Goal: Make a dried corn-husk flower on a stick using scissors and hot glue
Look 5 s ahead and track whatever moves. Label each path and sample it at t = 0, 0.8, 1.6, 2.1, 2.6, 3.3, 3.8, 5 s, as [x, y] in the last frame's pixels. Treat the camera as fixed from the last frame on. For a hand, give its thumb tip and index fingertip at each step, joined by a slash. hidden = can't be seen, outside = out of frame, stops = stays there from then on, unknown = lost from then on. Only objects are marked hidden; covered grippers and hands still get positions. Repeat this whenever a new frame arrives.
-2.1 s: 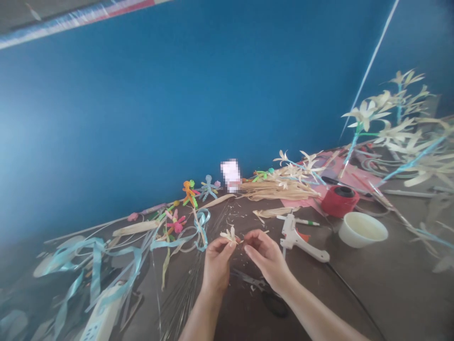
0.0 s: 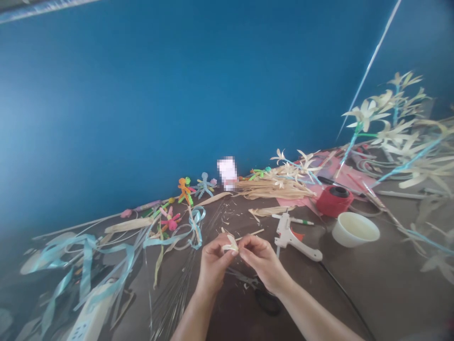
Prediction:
small corn-husk flower on a stick: [231, 244] [232, 247] [231, 248] [233, 245] [232, 243] [224, 236] [226, 236] [229, 237]
white hot glue gun: [289, 237] [289, 237] [289, 237] [289, 237] [289, 237] [286, 236] [297, 237] [272, 258]
left hand: [237, 251]/[233, 249] [239, 253]/[239, 250] [237, 252]/[239, 253] [239, 254]/[241, 253] [237, 250]/[240, 251] [229, 243]/[232, 245] stops
right hand: [240, 250]/[242, 256] [240, 249]/[240, 254] [239, 250]/[240, 258] [241, 248]/[242, 254] [240, 247]/[242, 252] [287, 245]/[286, 228] [304, 253]/[297, 241] [276, 284]/[267, 282]

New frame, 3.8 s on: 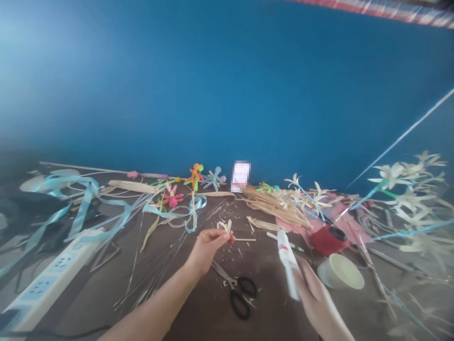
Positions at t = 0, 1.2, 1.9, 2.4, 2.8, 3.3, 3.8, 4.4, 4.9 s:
white hot glue gun: [287, 256] [262, 263] [263, 264] [263, 265] [271, 263] [264, 263] [265, 261] [266, 263] [270, 263]
right hand: [292, 270]/[287, 259] [265, 285]/[254, 282] [266, 287]/[256, 282] [267, 286]/[255, 283] [276, 283]/[258, 278] [272, 282]/[254, 281] [271, 283]/[254, 282] [271, 283]/[255, 284] [276, 282]/[259, 283]

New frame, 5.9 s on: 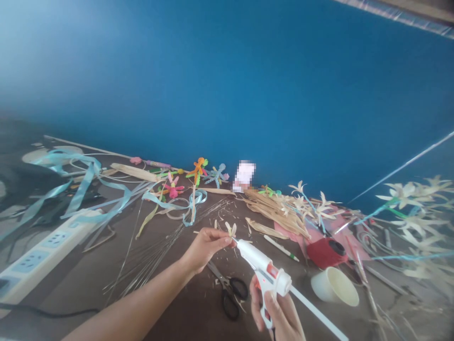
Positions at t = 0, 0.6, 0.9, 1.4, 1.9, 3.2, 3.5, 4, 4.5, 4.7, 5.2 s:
white hot glue gun: [265, 267] [265, 267] [265, 268] [265, 269] [266, 268] [283, 266] [281, 264] [284, 264] stops
left hand: [231, 239]/[235, 244] [232, 240]/[235, 243] [232, 241]/[235, 244] [231, 240]/[234, 244] [232, 241]/[234, 244] [231, 239]/[230, 242] [229, 238]/[226, 239] [229, 238]/[228, 238] [231, 241]/[232, 239] stops
right hand: [270, 291]/[255, 283] [269, 289]/[254, 287] [270, 291]/[255, 284] [271, 291]/[255, 284] [271, 291]/[255, 286] [287, 280]/[292, 269] [286, 279]/[292, 263] [237, 250]/[234, 243] [235, 238]/[234, 245] [238, 238]/[238, 246] [236, 240]/[236, 248]

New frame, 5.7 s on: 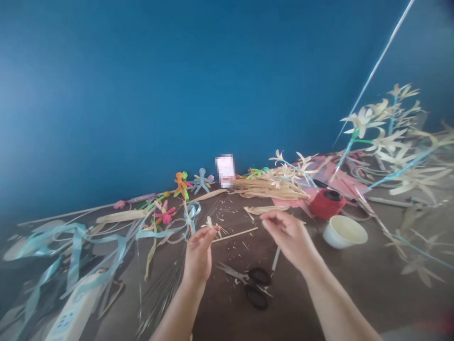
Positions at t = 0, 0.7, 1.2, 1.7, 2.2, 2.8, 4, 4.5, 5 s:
small corn-husk flower on a stick: [211, 225] [214, 227] [215, 226] [216, 227] [212, 225] [214, 226] [221, 228] [214, 225] [216, 226]
small corn-husk petal: [250, 216] [248, 212] [231, 222] [227, 233] [224, 239] [225, 229] [231, 230] [225, 229] [223, 231]
left hand: [214, 232]/[212, 231] [217, 234]/[216, 232] [218, 233]/[219, 233] [219, 233]/[221, 231] [216, 233]/[215, 233] [217, 232]/[217, 231] [225, 236]/[226, 238] [217, 232]/[217, 231] [219, 233]/[221, 232]
right hand: [263, 223]/[260, 221] [251, 218]/[251, 216] [235, 226]/[234, 229] [230, 235]/[230, 240] [228, 237]/[225, 248] [226, 237]/[230, 239] [237, 224]/[236, 226] [233, 231]/[232, 234] [230, 235]/[231, 239]

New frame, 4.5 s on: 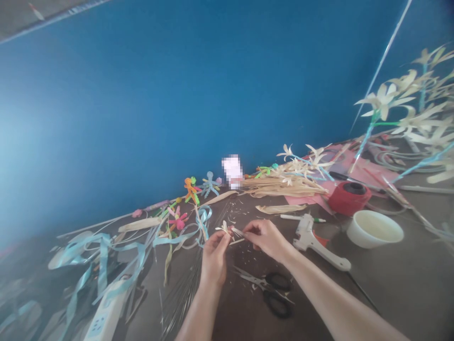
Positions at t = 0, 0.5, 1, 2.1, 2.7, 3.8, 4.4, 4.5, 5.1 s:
left hand: [228, 236]/[229, 235] [231, 237]/[233, 236] [229, 237]/[231, 237] [237, 240]/[237, 238] stops

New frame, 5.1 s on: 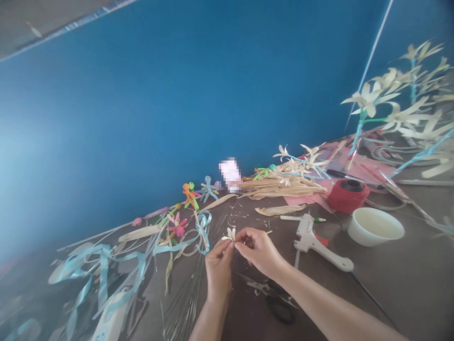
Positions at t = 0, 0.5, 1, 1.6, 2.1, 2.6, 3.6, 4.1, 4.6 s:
small corn-husk flower on a stick: [230, 235] [228, 238] [229, 238] [228, 242] [228, 243] [229, 242] [233, 242] [236, 245] [237, 245]
left hand: [234, 244]/[235, 242] [234, 245]/[233, 243] [237, 247]/[239, 244] [234, 248]/[237, 248] [232, 248]/[237, 249] [233, 250]/[237, 246] [238, 248]/[242, 250] [241, 250]/[247, 253] [243, 251]/[247, 254]
right hand: [238, 243]/[237, 244] [241, 244]/[238, 244] [240, 241]/[240, 242] [238, 244]/[239, 245] [239, 240]/[241, 244] [238, 242]/[240, 245] [245, 242]/[244, 243] [243, 241]/[246, 246] [242, 243]/[247, 248]

